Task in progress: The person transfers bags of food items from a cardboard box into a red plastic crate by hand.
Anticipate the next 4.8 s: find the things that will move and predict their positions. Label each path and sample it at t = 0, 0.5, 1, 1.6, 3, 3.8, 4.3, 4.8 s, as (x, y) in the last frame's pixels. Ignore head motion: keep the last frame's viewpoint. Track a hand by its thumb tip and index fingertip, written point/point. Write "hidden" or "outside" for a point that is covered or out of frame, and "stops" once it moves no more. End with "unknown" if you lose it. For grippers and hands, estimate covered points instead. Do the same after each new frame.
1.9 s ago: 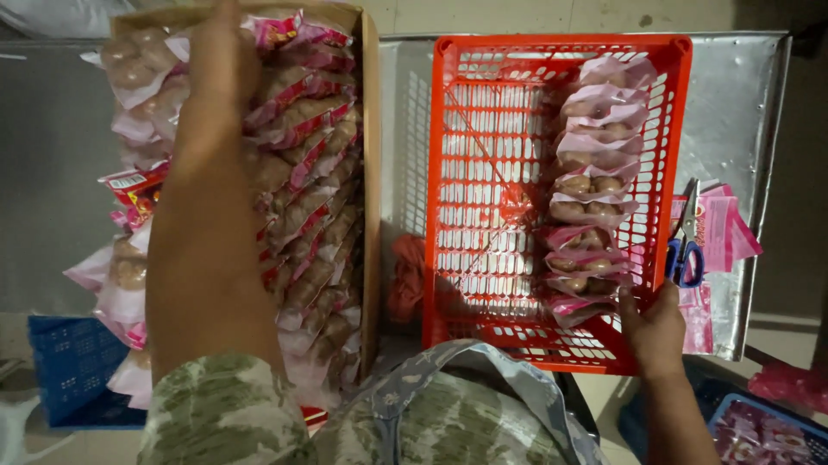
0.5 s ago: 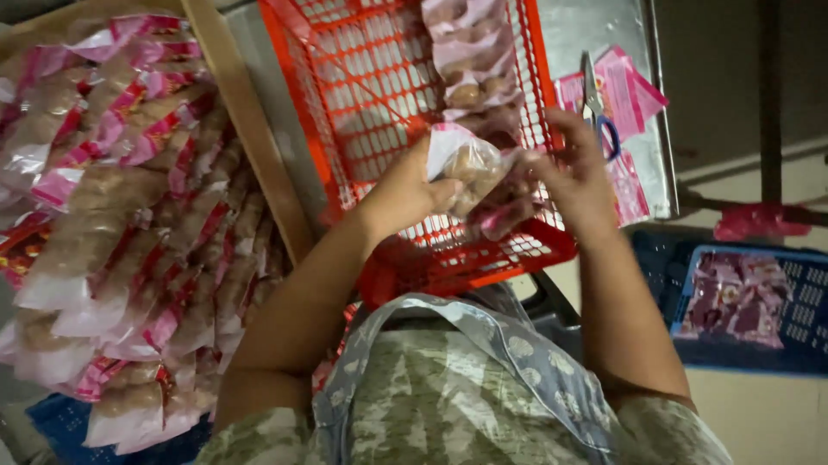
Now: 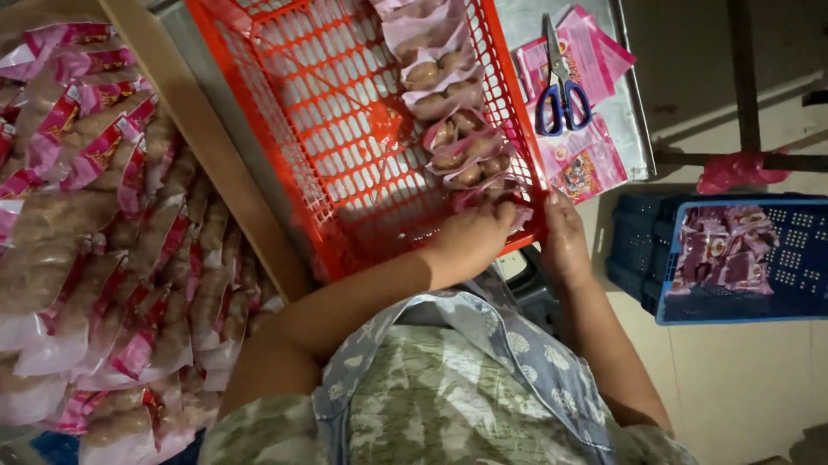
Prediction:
red plastic crate: (365, 116) (385, 109) (385, 81) (375, 65) (364, 57) stops
pink and clear bag of food balls: (498, 207) (492, 208) (470, 189) (470, 189) (470, 189) (470, 189) hidden hidden
pink and clear bag of food balls: hidden hidden hidden hidden (161, 79) (361, 104) (304, 119) (281, 134)
pink and clear bag of food balls: hidden hidden hidden hidden hidden outside (203, 28) (308, 101)
left hand: (497, 224)/(500, 214) (497, 225)/(499, 233) (346, 188)/(311, 153) (290, 162)/(260, 132) (166, 101)/(91, 100) (21, 159)/(29, 149) (194, 97)/(194, 109) (223, 155)/(225, 143)
right hand: (550, 191)/(534, 180) (524, 203)/(510, 202) (519, 182)/(503, 191) (521, 170)/(499, 180) (338, 79)/(281, 145) (381, 74)/(366, 62) (338, 16)/(288, 72) (322, 32)/(286, 68)

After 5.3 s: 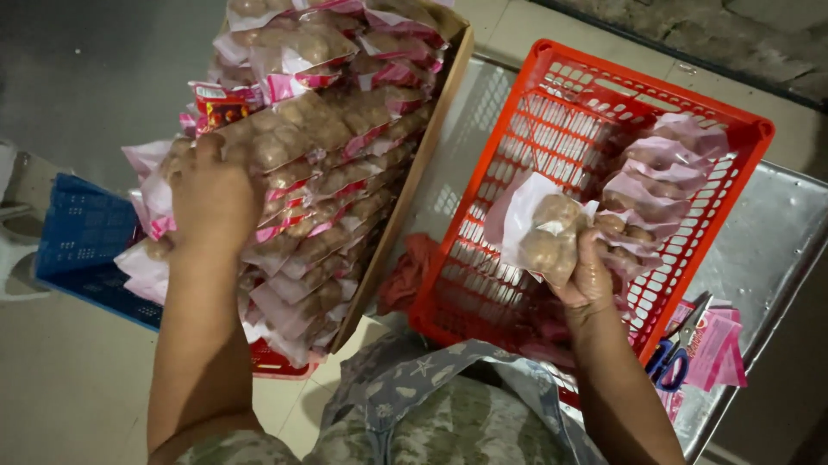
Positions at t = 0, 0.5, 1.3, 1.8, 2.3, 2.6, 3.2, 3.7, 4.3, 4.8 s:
pink and clear bag of food balls: (265, 145) (272, 159) (534, 238) (551, 229) (570, 242) (571, 242) hidden hidden hidden hidden
pink and clear bag of food balls: hidden hidden (308, 124) (308, 124) (308, 123) (308, 110) (516, 203) (543, 239) (563, 248) (545, 239)
left hand: (263, 184)/(246, 154) (262, 111)/(258, 117) (492, 261)/(499, 241) (286, 133)/(277, 128) (281, 146)/(269, 123) (281, 102)/(269, 103) (496, 136)/(488, 132) (528, 160)/(505, 132) (546, 205)/(553, 195) (548, 202)/(548, 200)
right hand: (602, 220)/(562, 208) (601, 227)/(545, 200) (588, 232)/(530, 211) (619, 234)/(563, 202) (629, 258)/(587, 211) (627, 259)/(578, 207) (601, 244)/(540, 195) (601, 238)/(546, 197) (611, 251)/(557, 209) (600, 245)/(554, 202)

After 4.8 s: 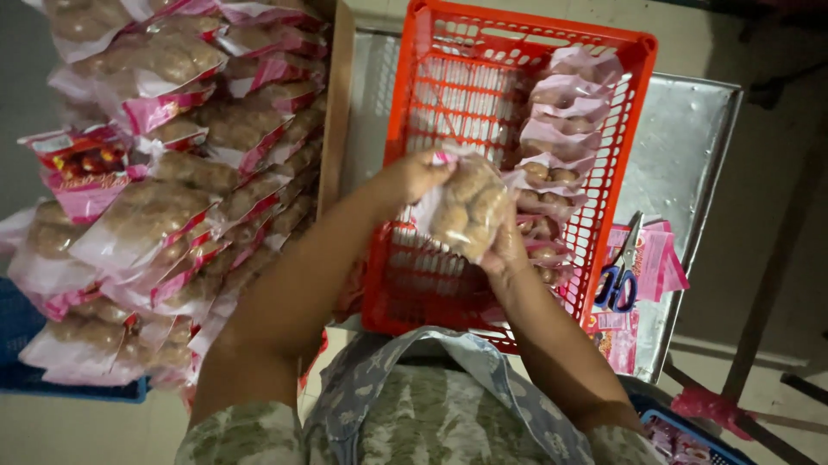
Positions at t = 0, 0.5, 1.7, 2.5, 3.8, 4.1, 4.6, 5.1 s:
pink and clear bag of food balls: (466, 207) (498, 103) (522, 91) (528, 87) (506, 90) (499, 89) (507, 76) (494, 80)
left hand: (459, 169)/(462, 166) (516, 68)/(513, 68) (507, 101)/(500, 81) (489, 150)/(489, 136) (494, 167)/(494, 137) (493, 164)/(491, 135) (490, 159)/(495, 138) (491, 153)/(494, 135)
right hand: (518, 200)/(468, 166) (529, 142)/(478, 126) (490, 152)/(469, 160) (524, 141)/(521, 137) (528, 107)/(532, 89) (518, 111)/(523, 102) (509, 130)/(507, 125) (514, 67)/(511, 47)

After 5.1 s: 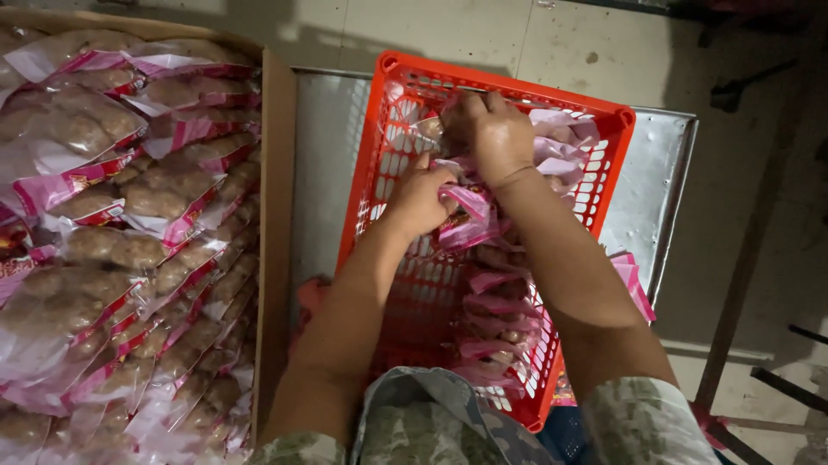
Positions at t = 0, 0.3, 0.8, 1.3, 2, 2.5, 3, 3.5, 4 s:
pink and clear bag of food balls: (450, 127) (444, 125) (441, 127) (438, 123) (437, 126) (449, 121) (466, 125) (471, 122) (472, 119)
left hand: (452, 204)/(454, 183) (454, 204)/(454, 182) (453, 202)/(455, 183) (452, 201)/(455, 182) (457, 202)/(457, 182) (468, 170)/(461, 163) (454, 167)/(451, 150) (444, 121)/(446, 116) (421, 104)/(423, 104)
right hand: (470, 113)/(465, 94) (467, 109)/(465, 104) (447, 144)/(451, 97) (456, 123)/(456, 111) (437, 147)/(438, 135) (459, 135)/(456, 125) (508, 147)/(496, 125) (514, 148)/(510, 141) (529, 141)/(518, 115)

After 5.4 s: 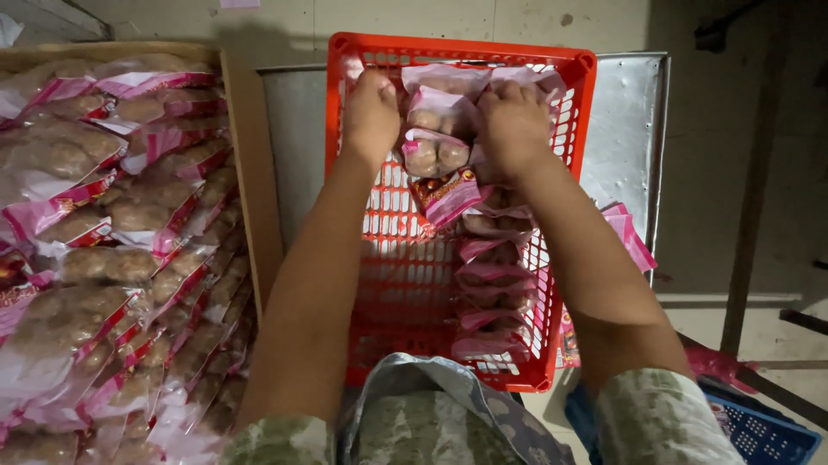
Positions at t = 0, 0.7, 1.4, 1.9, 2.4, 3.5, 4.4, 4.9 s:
pink and clear bag of food balls: (445, 196) (445, 196) (445, 196) (435, 195) (436, 203) (428, 183) stops
pink and clear bag of food balls: (65, 336) (65, 336) (65, 336) (65, 336) (65, 336) (65, 336) (66, 346) (91, 325)
left hand: (381, 97)/(391, 95) (423, 135)/(424, 122) (439, 220)/(424, 205) (414, 188)/(413, 188) (427, 229)/(424, 200) (423, 159)/(416, 154) (8, 360)/outside (66, 354)/(49, 352)
right hand: (469, 108)/(482, 101) (466, 147)/(470, 122) (458, 220)/(465, 181) (464, 213)/(466, 174) (471, 193)/(469, 177) (440, 204)/(428, 190) (403, 326)/(397, 295) (320, 364)/(304, 339)

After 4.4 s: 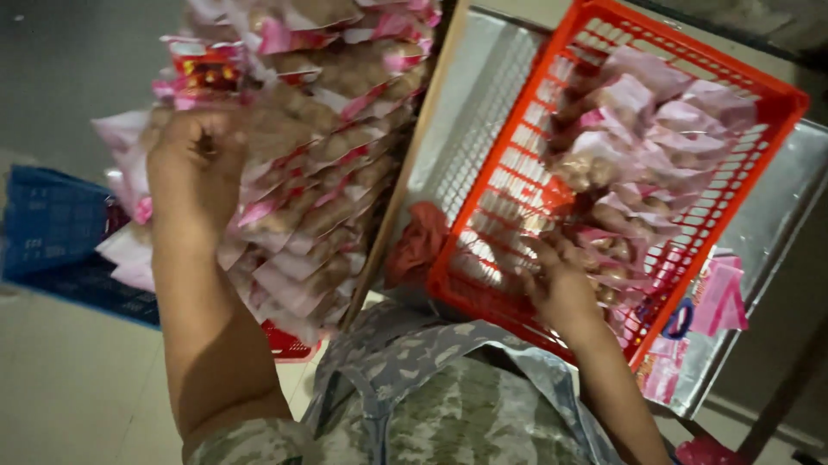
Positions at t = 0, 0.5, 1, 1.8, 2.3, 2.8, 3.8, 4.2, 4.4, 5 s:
pink and clear bag of food balls: (239, 161) (250, 158) (436, 243) (536, 237) (535, 258) (530, 258) (531, 280) (567, 268) (565, 268) (576, 264)
pink and clear bag of food balls: hidden hidden (245, 170) (260, 155) (259, 165) (248, 153) (493, 271) (520, 258) (517, 259) (536, 252)
left hand: (244, 135)/(241, 126) (260, 160)/(252, 151) (412, 283)/(421, 279) (243, 187)/(247, 178) (250, 189)/(240, 167) (224, 162)/(238, 151) (389, 201)/(394, 188) (249, 143)/(245, 133) (253, 137)/(245, 131) (250, 108)/(244, 111)
right hand: (519, 271)/(524, 242) (453, 265)/(450, 237) (461, 212)/(429, 235) (561, 231)/(515, 221) (561, 217)/(495, 225) (536, 229)/(483, 213) (506, 197)/(450, 191) (529, 212)/(496, 212) (528, 223)/(501, 224) (523, 203)/(511, 203)

